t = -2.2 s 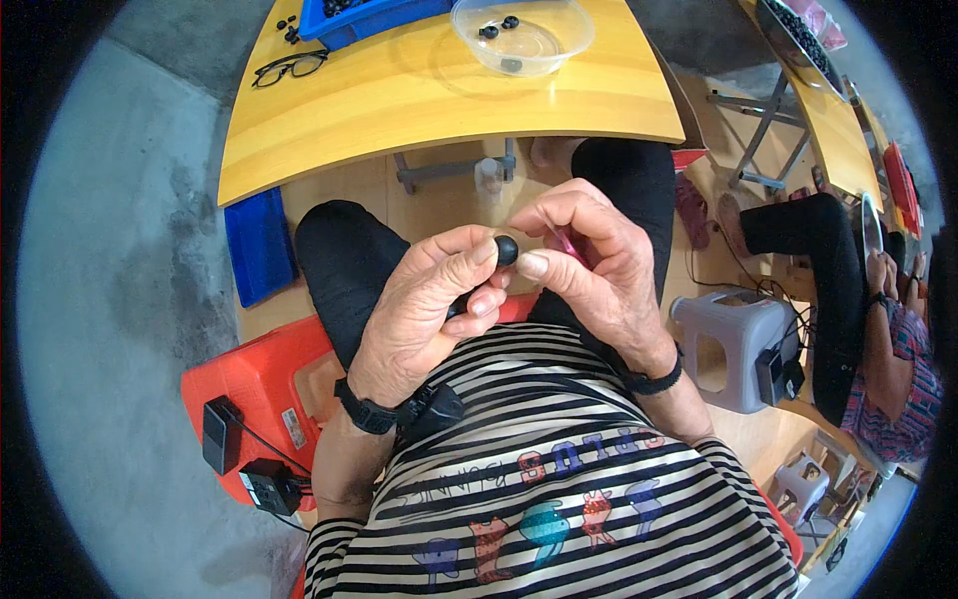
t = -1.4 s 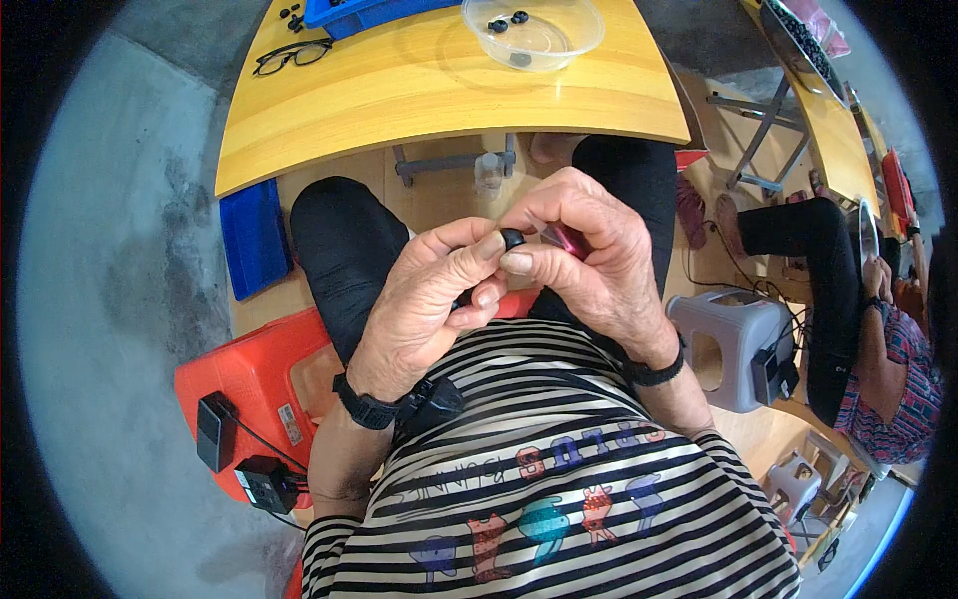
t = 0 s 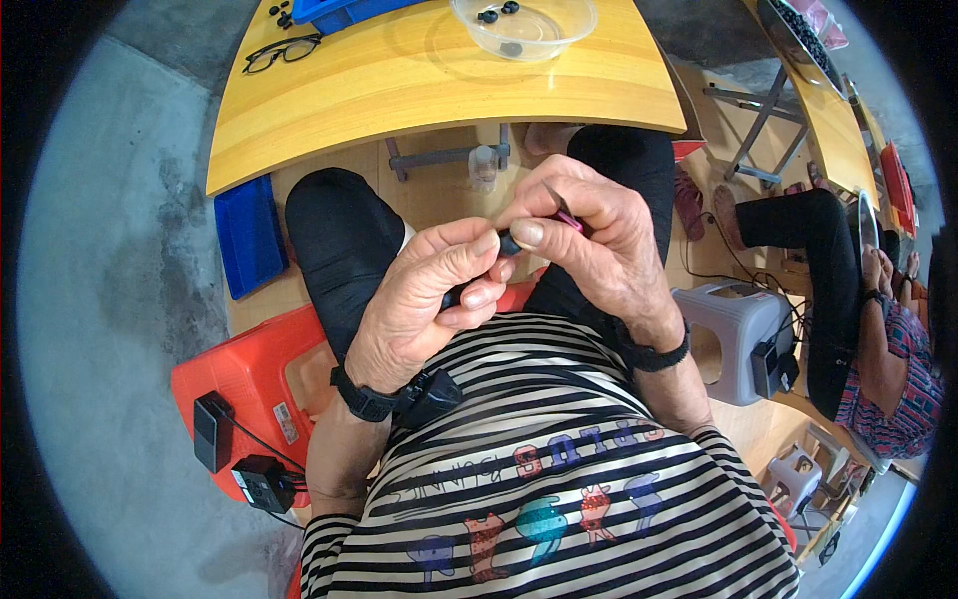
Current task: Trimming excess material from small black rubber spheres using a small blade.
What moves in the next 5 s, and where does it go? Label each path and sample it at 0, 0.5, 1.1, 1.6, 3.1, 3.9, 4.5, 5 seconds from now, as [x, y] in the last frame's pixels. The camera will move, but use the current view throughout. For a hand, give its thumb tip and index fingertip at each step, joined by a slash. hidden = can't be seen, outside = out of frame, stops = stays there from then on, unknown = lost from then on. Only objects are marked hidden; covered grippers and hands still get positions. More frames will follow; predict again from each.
small blade with pink handle: [564, 211] [570, 225] [583, 246] [528, 261] [535, 228] [571, 12] [461, 239] [500, 218]
small black rubber sphere: [507, 243] [508, 246] [504, 243] [506, 239] [499, 248] [550, 4] [528, 8] [528, 8]
bunch of black rubber spheres: [452, 297] [456, 294] [452, 293] [453, 292] hidden [449, 253] [452, 275] [457, 271]
left hand: [478, 236]/[512, 236] [483, 234]/[521, 229] [481, 236]/[509, 247] [479, 231]/[507, 242] [482, 239]/[499, 254] [419, 176]/[494, 202] [414, 181]/[474, 198] [455, 205]/[487, 226]
right hand: [517, 232]/[515, 227] [514, 247]/[510, 227] [572, 286]/[565, 235] [522, 284]/[539, 253] [503, 245]/[510, 239] [545, 10]/outside [476, 251]/[459, 221] [501, 218]/[496, 202]

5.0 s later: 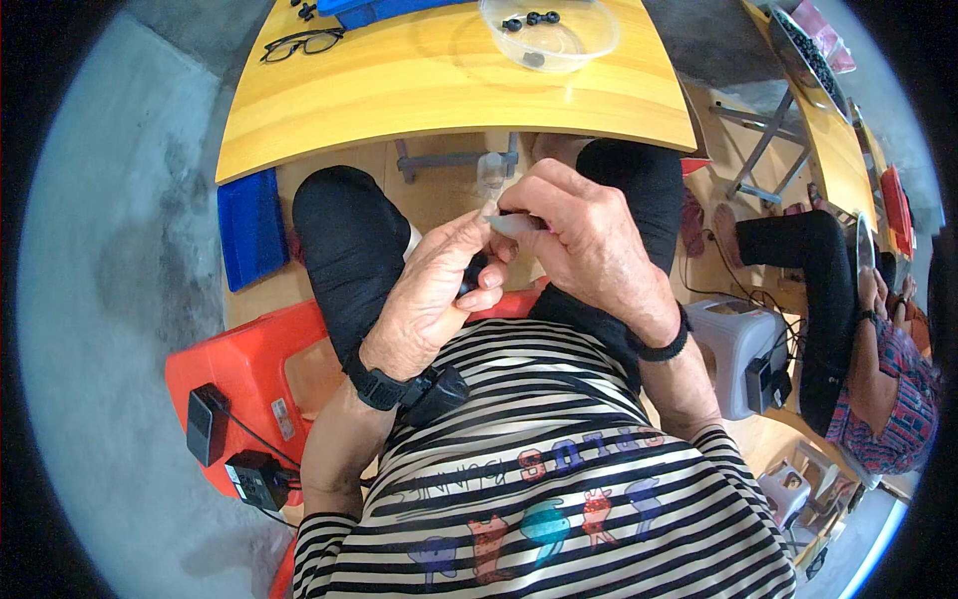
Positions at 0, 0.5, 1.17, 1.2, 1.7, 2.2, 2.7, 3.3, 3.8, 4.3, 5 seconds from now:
small blade with pink handle: [518, 225] [560, 224] [548, 259] [549, 256] [574, 239] [588, 218] [584, 215] [583, 222] [578, 239] [580, 237] [583, 245]
small black rubber sphere: hidden [513, 226] [521, 239] [522, 238] [530, 236] [529, 243] [533, 248] [536, 249] [531, 234] stops
bunch of black rubber spheres: [472, 274] [465, 275] [467, 289] [468, 289] stops
left hand: [474, 210]/[503, 231] [489, 219]/[507, 214] [496, 233]/[508, 241] [496, 233]/[510, 242] [503, 230]/[523, 242] [509, 238]/[524, 246] [513, 240]/[530, 248] [519, 243]/[535, 251] [508, 231]/[525, 243] [506, 228]/[523, 246] [507, 236]/[524, 247]
right hand: [519, 224]/[515, 209] [521, 240]/[520, 208] [537, 257]/[535, 225] [537, 257]/[536, 224] [526, 254]/[535, 223] [536, 242]/[533, 228] [536, 236]/[529, 232] [538, 246]/[536, 232] [536, 247]/[534, 225] [534, 267]/[531, 227] [533, 258]/[536, 229]

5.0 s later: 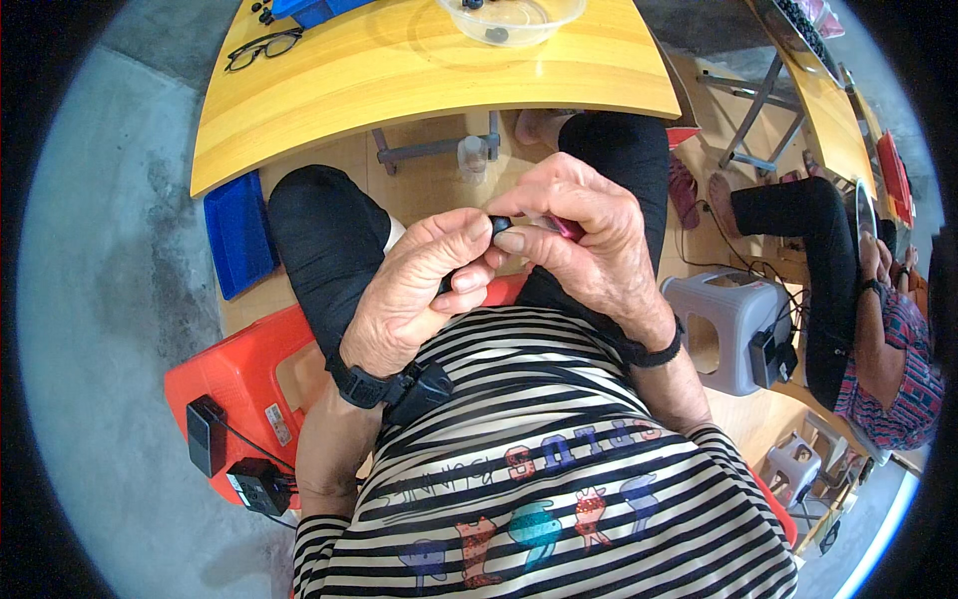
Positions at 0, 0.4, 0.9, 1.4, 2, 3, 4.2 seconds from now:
small blade with pink handle: [557, 226] [561, 206] [583, 195] [556, 250] [533, 249] [527, 247] [524, 234]
right hand: [503, 244]/[504, 213] [507, 233]/[503, 216] [526, 220]/[523, 206] [552, 272]/[559, 243] [531, 268]/[545, 241] [531, 261]/[544, 242] [527, 250]/[538, 227]

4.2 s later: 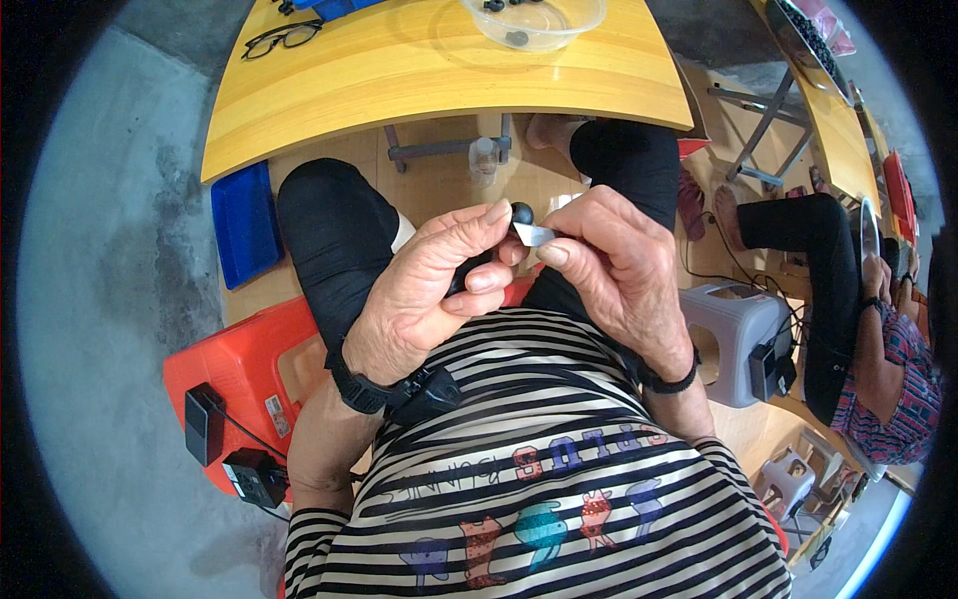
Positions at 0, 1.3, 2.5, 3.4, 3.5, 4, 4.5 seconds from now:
small blade with pink handle: [539, 235] [572, 209] [575, 206] [584, 99] [584, 88] [574, 195] [574, 206]
small black rubber sphere: [521, 214] [529, 227] [526, 238] [547, 1] hidden hidden hidden
small black rubber sphere: hidden hidden hidden [480, 228] [479, 226] [517, 205] [515, 213]
bunch of black rubber spheres: [464, 274] [472, 279] [469, 284] [448, 239] [444, 236] [455, 245] [461, 270]
left hand: [491, 207]/[514, 231] [507, 219]/[527, 234] [504, 226]/[518, 247] [422, 162]/[488, 171] [415, 162]/[484, 169] [444, 169]/[496, 178] [484, 209]/[510, 210]
right hand: [541, 251]/[553, 229] [540, 236]/[553, 202] [531, 226]/[530, 222] [557, 17]/[562, 5] [528, 98]/[534, 84] [516, 219]/[509, 189] [512, 234]/[512, 192]

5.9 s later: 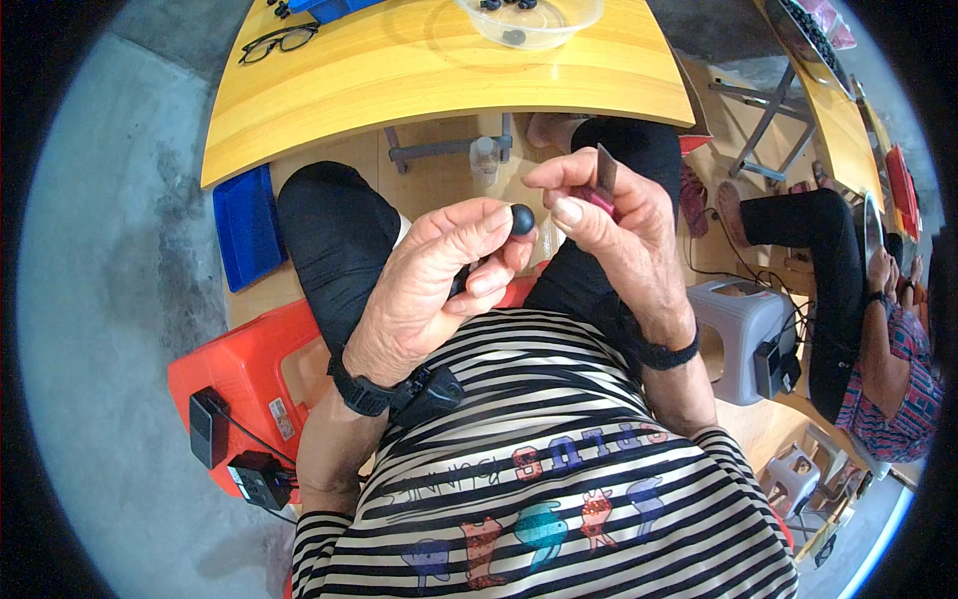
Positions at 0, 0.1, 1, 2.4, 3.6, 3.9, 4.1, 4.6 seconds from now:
small blade with pink handle: [602, 183] [600, 200] [538, 241] [557, 217] [534, 250] stops
right hand: [551, 207]/[541, 182] [554, 229]/[547, 193] [542, 258]/[551, 236] [513, 248]/[526, 209] [536, 262]/[549, 243] [537, 258]/[549, 240] stops

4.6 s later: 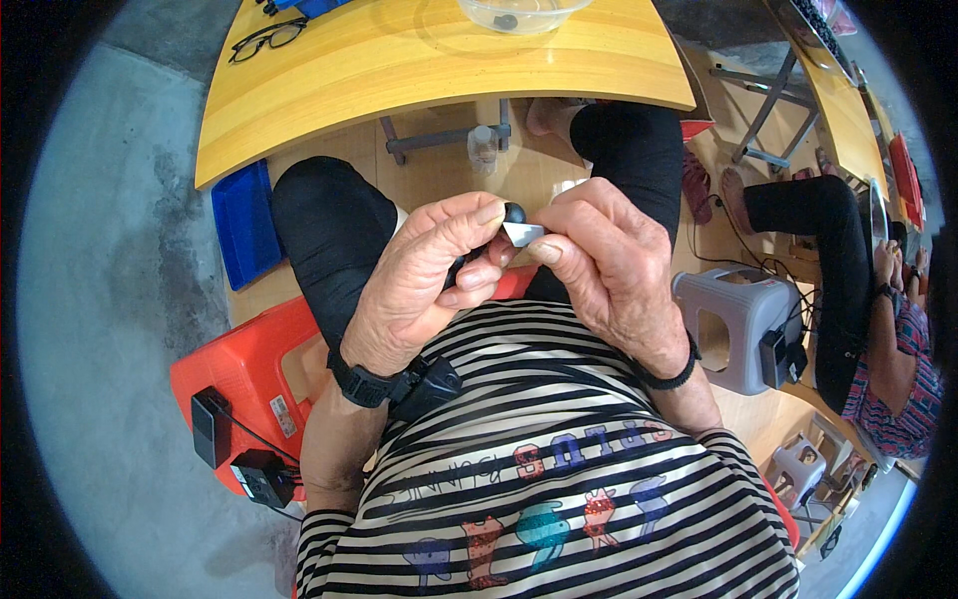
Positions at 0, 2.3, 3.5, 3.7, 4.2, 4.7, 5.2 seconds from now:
small blade with pink handle: [528, 234] [558, 227] outside [550, 124] [501, 217] [563, 181] [569, 197]
small black rubber sphere: [513, 214] [517, 235] hidden hidden [535, 2] stops
small black rubber sphere: hidden hidden [447, 217] [450, 217] [469, 211] [493, 204] [505, 205]
bunch of black rubber spheres: [457, 268] hidden [432, 240] [434, 243] [452, 247] [460, 256] [460, 267]
left hand: [485, 206]/[509, 223] [497, 224]/[516, 257] [402, 167]/[463, 166] [401, 166]/[471, 165] [425, 168]/[493, 173] [472, 199]/[502, 200] [481, 206]/[508, 216]
right hand: [531, 242]/[541, 227] [517, 250]/[528, 238] outside [494, 139]/[501, 125] [486, 241]/[471, 207] [498, 226]/[495, 190] [504, 220]/[503, 198]

